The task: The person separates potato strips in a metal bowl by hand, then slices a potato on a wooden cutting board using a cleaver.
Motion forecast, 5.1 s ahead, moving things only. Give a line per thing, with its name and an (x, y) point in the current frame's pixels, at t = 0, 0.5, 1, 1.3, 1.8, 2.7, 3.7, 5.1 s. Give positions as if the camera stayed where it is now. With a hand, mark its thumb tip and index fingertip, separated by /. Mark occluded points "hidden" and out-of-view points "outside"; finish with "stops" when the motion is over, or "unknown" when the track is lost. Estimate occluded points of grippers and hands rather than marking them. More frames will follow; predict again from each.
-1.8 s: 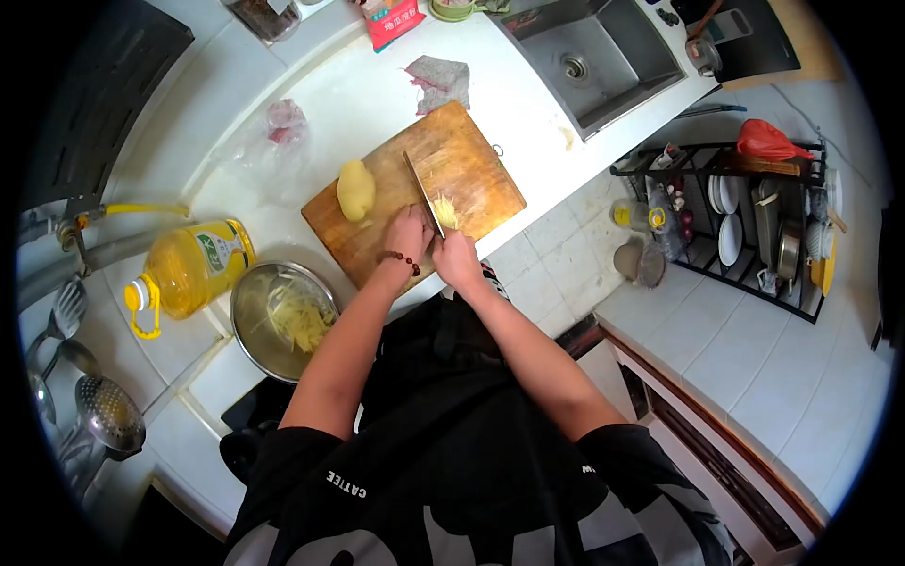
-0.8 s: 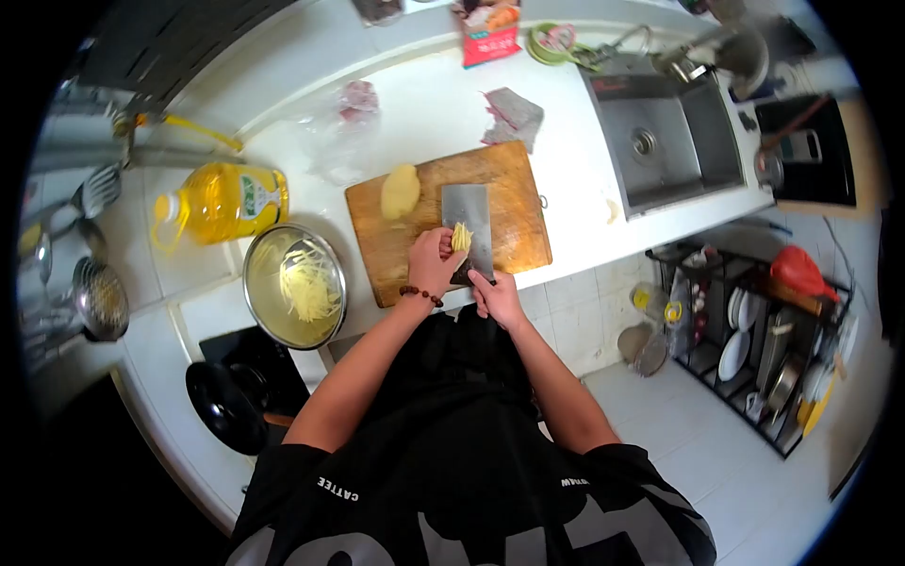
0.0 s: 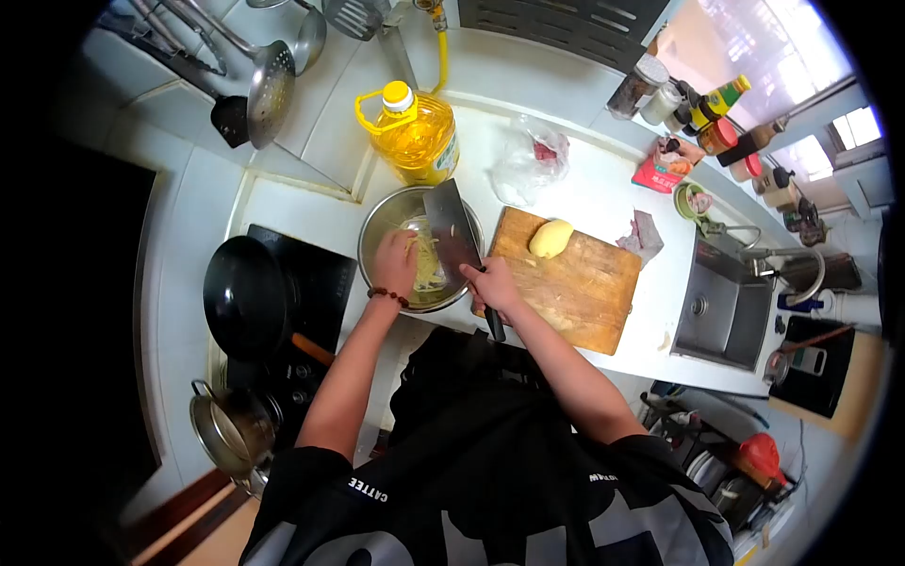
steel cleaver with black handle: (452, 231) (446, 228) (430, 239) (414, 254) (411, 268) (432, 269) (635, 312) (620, 307)
peeled potato: (552, 238) (552, 238) (552, 238) (552, 238) (552, 238) (552, 238) (561, 239) (578, 297)
left hand: (414, 245)/(414, 235) (410, 235)/(410, 229) (418, 247)/(418, 239) (367, 228)/(366, 222) (406, 234)/(408, 229) (402, 232)/(402, 227) (569, 256)/(555, 225) (587, 304)/(569, 292)
right hand: (461, 266)/(471, 284) (450, 266)/(454, 286) (440, 275)/(446, 296) (465, 284)/(459, 264) (465, 286)/(446, 264) (483, 300)/(472, 275) (633, 356)/(634, 350) (617, 346)/(616, 349)

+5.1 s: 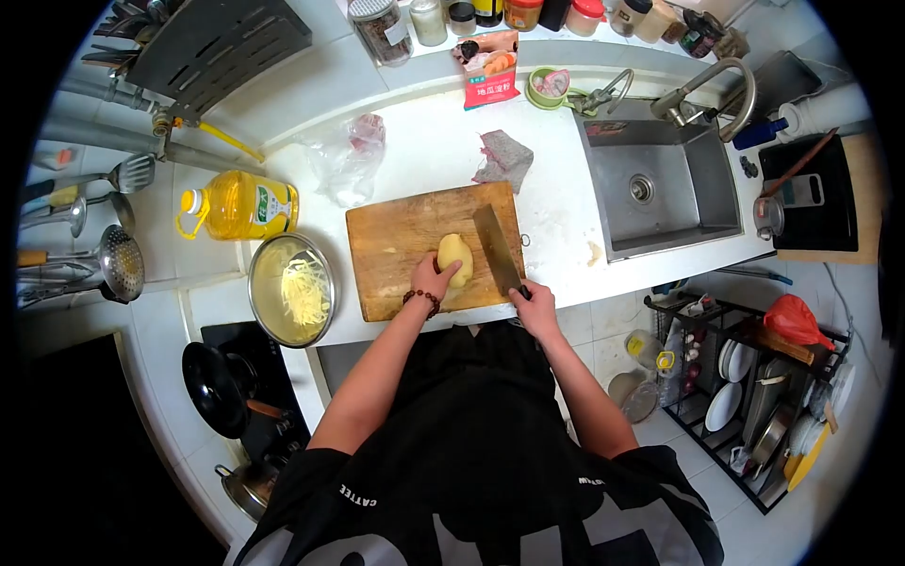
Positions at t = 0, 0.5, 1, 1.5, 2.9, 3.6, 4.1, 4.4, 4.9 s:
steel cleaver with black handle: (496, 248) (494, 245) (493, 245) (461, 241) (411, 258) (421, 277) (422, 275) (418, 256) (421, 257)
peeled potato: (454, 258) (457, 256) (439, 255) (413, 260) stops
left hand: (460, 262)/(443, 257) (466, 268)/(439, 244) (456, 272)/(426, 247) (423, 266)/(412, 249) (417, 275)/(405, 242) stops
right hand: (511, 291)/(516, 293) (510, 282)/(513, 291) (509, 284)/(512, 287) (478, 288)/(477, 281) (421, 307)/(425, 293) (428, 319)/(429, 306) (427, 317)/(432, 308) (427, 300)/(431, 292) (430, 296)/(433, 294)

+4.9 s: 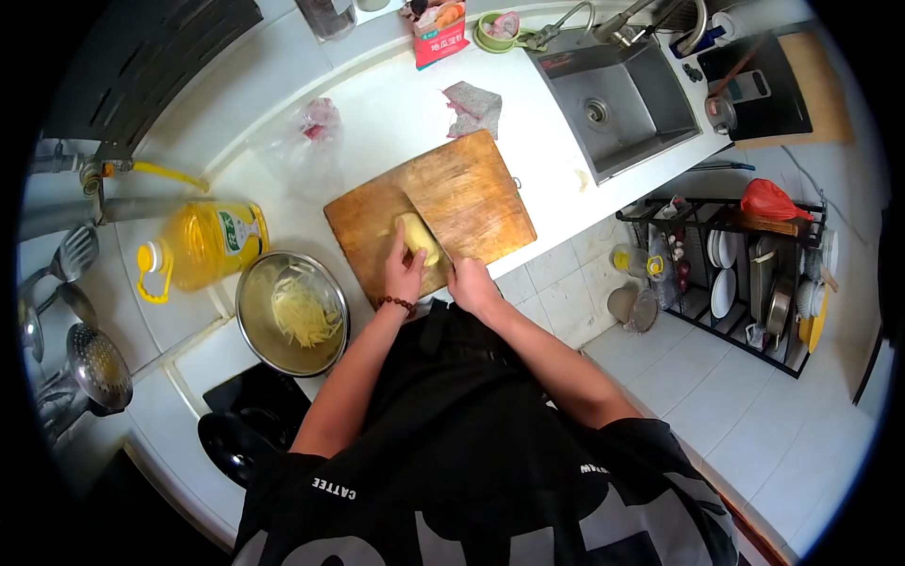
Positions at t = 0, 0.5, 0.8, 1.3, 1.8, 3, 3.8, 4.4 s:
steel cleaver with black handle: (427, 228) (437, 217) (474, 221) (502, 204) (490, 243) (504, 189) (461, 204) (465, 223)
peeled potato: (419, 238) (413, 236) (425, 230) (459, 217) stops
small potato end slice: hidden hidden hidden hidden (485, 229) (398, 244) stops
left hand: (425, 248)/(399, 218) (417, 246)/(392, 219) (436, 241)/(408, 207) (435, 235)/(413, 217) (488, 228)/(477, 216) (385, 252)/(378, 253) (459, 225)/(457, 216) (457, 228)/(455, 215)
right hand: (450, 264)/(450, 262) (467, 256)/(462, 239) (496, 255)/(494, 238) (529, 232)/(523, 218) (549, 231)/(524, 216) (544, 221)/(538, 214) (478, 252)/(480, 247) (477, 273)/(480, 266)

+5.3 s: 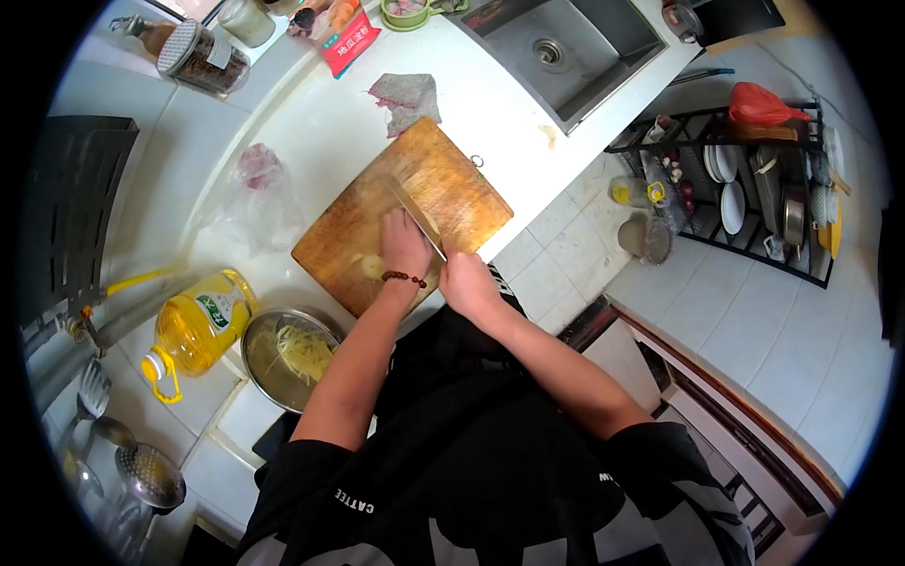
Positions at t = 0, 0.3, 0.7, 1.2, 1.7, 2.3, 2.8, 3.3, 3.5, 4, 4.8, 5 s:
steel cleaver with black handle: (416, 218) (421, 222) (418, 211) (413, 214) (418, 227) (406, 201) (416, 225) (417, 232) (415, 232) (417, 229) (419, 232) (415, 225)
right hand: (451, 264)/(449, 253) (449, 272)/(450, 262) (445, 252)/(446, 244) (445, 263)/(445, 252) (450, 275)/(451, 267) (440, 247)/(441, 241) (447, 281)/(453, 267) (452, 284)/(459, 274) (452, 284)/(457, 274) (448, 282)/(455, 272) (453, 282)/(458, 270) (451, 278)/(455, 265)

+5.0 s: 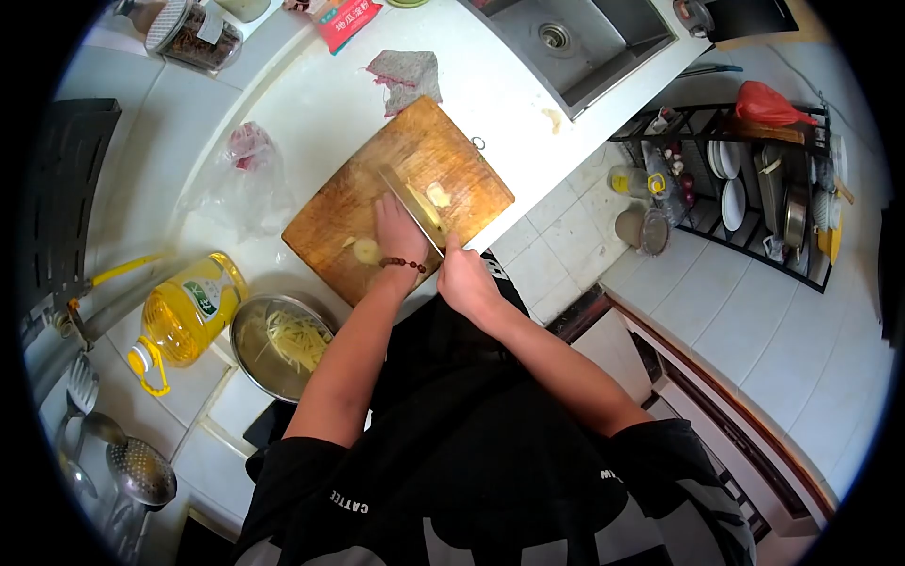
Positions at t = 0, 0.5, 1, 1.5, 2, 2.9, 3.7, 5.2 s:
right hand: (448, 265)/(453, 251) (447, 251)/(452, 243) (449, 248)/(452, 235) (449, 265)/(456, 242) (451, 269)/(456, 260) (445, 256)/(447, 238) (450, 264)/(453, 246) (442, 249)/(442, 235)

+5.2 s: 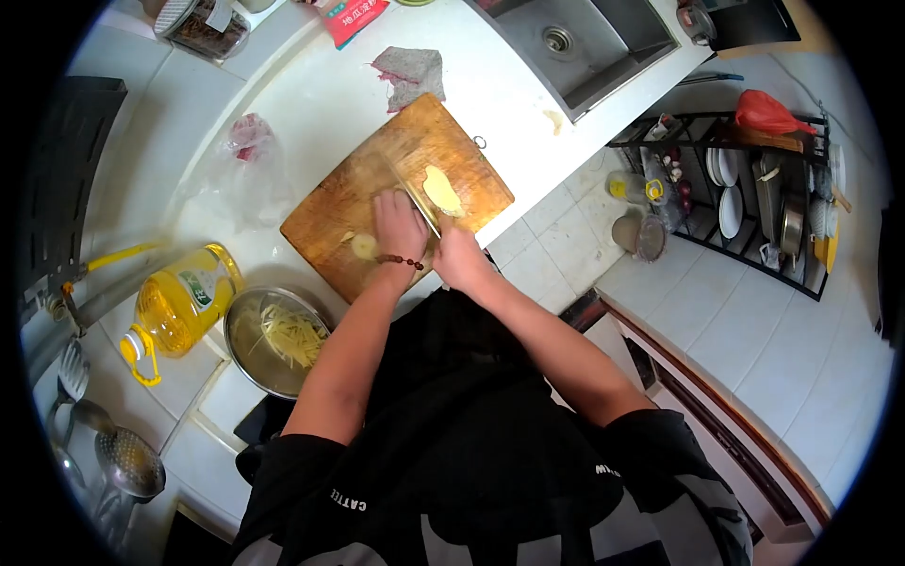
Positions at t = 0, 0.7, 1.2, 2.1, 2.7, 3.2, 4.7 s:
steel cleaver with black handle: (412, 200) (419, 202) (418, 221) (411, 206) (417, 200) (415, 213) (424, 217)
right hand: (440, 246)/(442, 232) (447, 248)/(450, 233) (449, 268)/(453, 258) (441, 261)/(447, 242) (444, 249)/(447, 236) (443, 268)/(450, 253) (448, 271)/(451, 255)

